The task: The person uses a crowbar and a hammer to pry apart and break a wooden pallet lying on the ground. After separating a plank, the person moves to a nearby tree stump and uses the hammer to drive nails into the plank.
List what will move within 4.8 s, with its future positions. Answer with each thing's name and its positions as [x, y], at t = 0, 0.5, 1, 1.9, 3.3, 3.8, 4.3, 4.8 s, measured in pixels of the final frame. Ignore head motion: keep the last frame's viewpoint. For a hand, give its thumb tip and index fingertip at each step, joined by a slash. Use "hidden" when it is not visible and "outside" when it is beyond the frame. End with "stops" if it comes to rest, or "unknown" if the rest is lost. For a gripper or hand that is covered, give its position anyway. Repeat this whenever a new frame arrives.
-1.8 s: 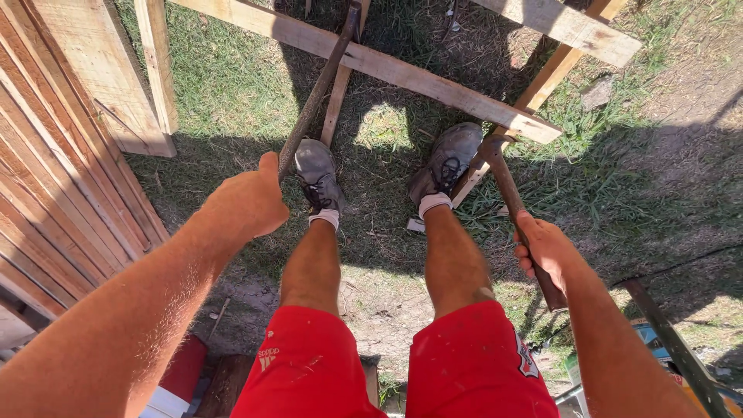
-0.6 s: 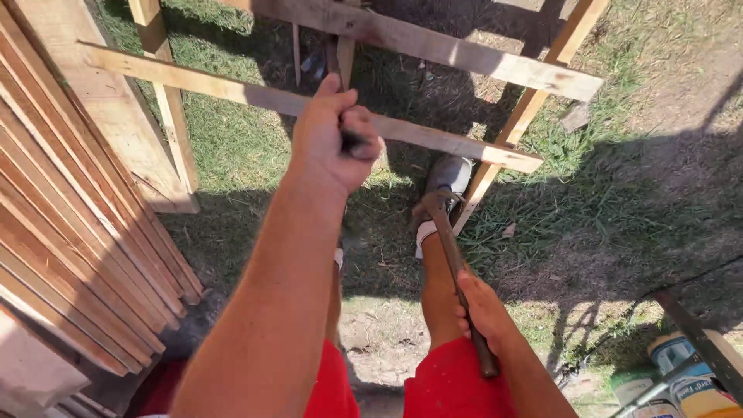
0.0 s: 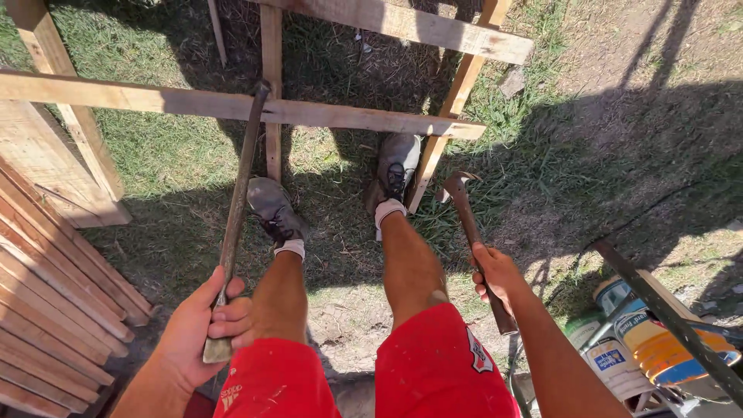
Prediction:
metal crowbar: [241, 197] [231, 233] [251, 329] [216, 326] [192, 231] [198, 229] [199, 228] [217, 245]
claw hammer: [472, 236] [452, 267] [489, 309] [396, 219] [246, 162] stops
long narrow wooden plank: [226, 104] [256, 145] [211, 253] [208, 119] [555, 55] [642, 180] [667, 119] [399, 81]
left hand: [222, 268]/[232, 295] [209, 332]/[212, 368] outside outside [198, 296]/[200, 300] [199, 295]/[198, 298] [208, 293]/[196, 301] [216, 308]/[202, 317]
right hand: [475, 242]/[473, 264] [455, 278]/[454, 298] [497, 329]/[496, 353] [399, 245]/[412, 255] [432, 109]/[452, 89] [690, 198]/[725, 159] outside [367, 43]/[380, 39]

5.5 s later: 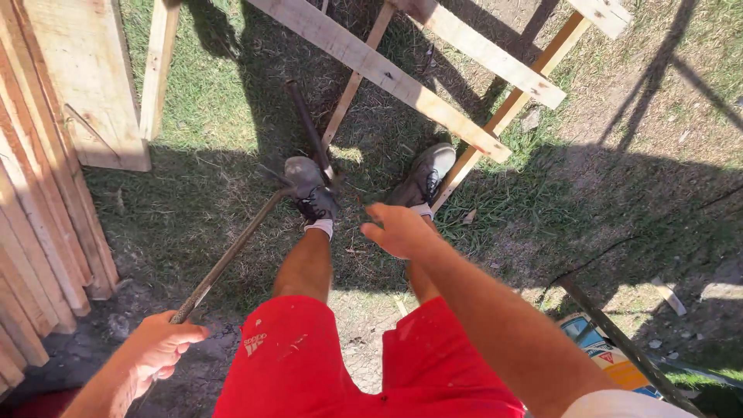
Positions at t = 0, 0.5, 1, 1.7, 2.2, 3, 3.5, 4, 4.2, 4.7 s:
metal crowbar: [230, 255] [389, 255] [531, 187] [527, 194] [559, 171] [573, 157] [570, 165] [588, 180] [569, 183] [555, 187]
long narrow wooden plank: [354, 53] [354, 53] [354, 53] [354, 53] [354, 53] [354, 53] [314, 178] [403, 221] [416, 232] [396, 229]
left hand: [197, 336]/[178, 339] [308, 407]/[283, 382] [498, 255]/[504, 284] [531, 231]/[554, 256] [552, 201]/[579, 210] [441, 155]/[436, 112] [425, 168]/[405, 156] [454, 230]/[445, 198] [469, 238]/[456, 201] [461, 233]/[452, 196]
right hand: [362, 228]/[364, 213] [403, 271]/[377, 257] [529, 197]/[513, 199] [520, 174]/[506, 186] [638, 223]/[589, 213] [657, 204]/[645, 218] [658, 231]/[635, 237] [666, 233]/[638, 224] [638, 250]/[623, 225] [610, 260]/[577, 250]

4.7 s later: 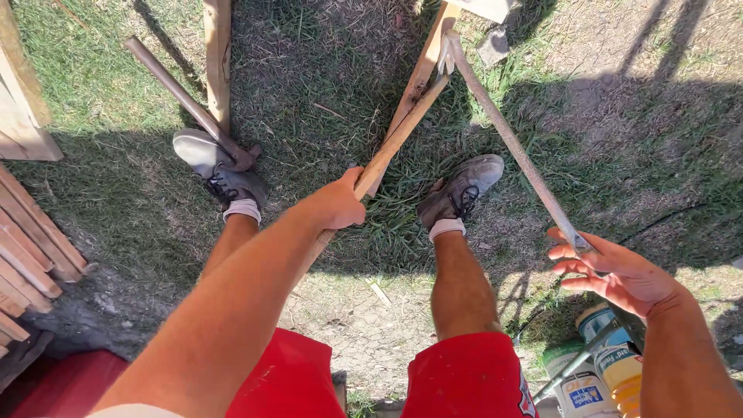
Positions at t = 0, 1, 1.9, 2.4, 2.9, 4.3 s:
metal crowbar: [513, 143] [521, 171] [464, 229] [431, 240] [433, 214] [485, 150]
long narrow wooden plank: [348, 203] [263, 256] [223, 133] [308, 97] [404, 56] [226, 155]
left hand: [358, 218]/[361, 166] [341, 211]/[345, 177] [286, 110]/[246, 124] unknown
right hand: [583, 254]/[550, 234] [538, 236]/[529, 252] [467, 268]/[456, 286] [435, 275]/[423, 296] [441, 222]/[421, 239] [493, 152]/[499, 166]

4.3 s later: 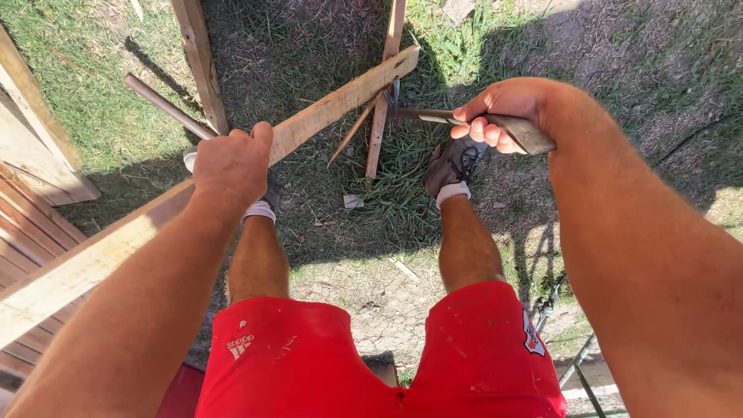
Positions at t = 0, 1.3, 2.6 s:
metal crowbar: [447, 116] [390, 190] [272, 352]
long narrow wooden plank: [221, 168] [254, 197] [211, 355]
thin wood splinter: [352, 131] hidden [217, 299]
left hand: [252, 159]/[255, 143] [264, 210]/[268, 203] outside
right hand: [456, 117]/[463, 128] [401, 249]/[415, 227] [365, 344]/[378, 341]

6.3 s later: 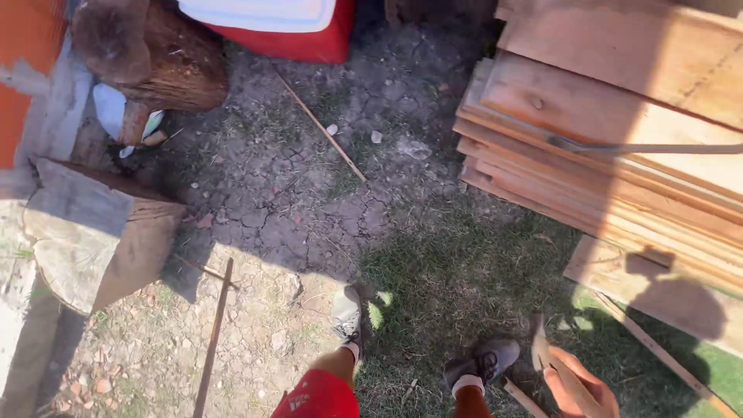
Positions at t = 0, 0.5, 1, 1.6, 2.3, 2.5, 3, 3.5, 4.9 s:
claw hammer: [571, 381] [436, 239] [212, 178] [160, 142] [199, 177] [186, 161] [158, 135] [162, 145] [104, 131]
long narrow wooden plank: hidden [159, 377] [121, 316] [59, 306] [125, 232] [126, 228] [111, 236] [108, 229] [116, 227]
thin wood splinter: hidden [92, 303] [45, 237] outside [113, 144] [139, 126] [123, 135] stops
right hand: [548, 362]/[543, 352] [423, 229]/[392, 244] [217, 202]/[207, 198] [166, 162]/[174, 162] [192, 198]/[200, 198] [190, 181]/[197, 181] [177, 153]/[185, 153] [180, 160]/[184, 152] [130, 125]/[139, 128]

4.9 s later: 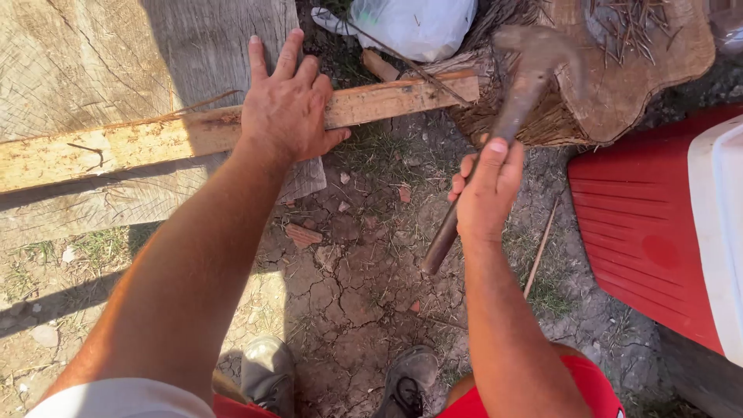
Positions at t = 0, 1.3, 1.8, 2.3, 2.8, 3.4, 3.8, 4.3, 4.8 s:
claw hammer: [502, 134] [518, 144] [487, 170] [459, 257] [416, 285] [407, 274] stops
long narrow wooden plank: [209, 131] [204, 135] [201, 134] [217, 108] [213, 104] [217, 133] [213, 134] stops
thin wood splinter: [409, 64] [404, 62] [403, 62] hidden hidden [420, 70] [402, 64] [404, 60] [396, 52]
left hand: [351, 135]/[321, 86] [350, 137]/[322, 86] [339, 140]/[331, 84] [339, 109]/[325, 79] [333, 101]/[312, 77] [351, 139]/[324, 87] [351, 139]/[323, 87] [346, 143]/[321, 89] [339, 143]/[315, 89]
right hand: [498, 142]/[482, 143] [509, 150]/[498, 152] [489, 175]/[471, 174] [456, 251]/[452, 249] [411, 286]/[414, 279] [437, 113]/[434, 121] [465, 82]/[455, 95] [447, 71]/[443, 100] [442, 73]/[441, 92]

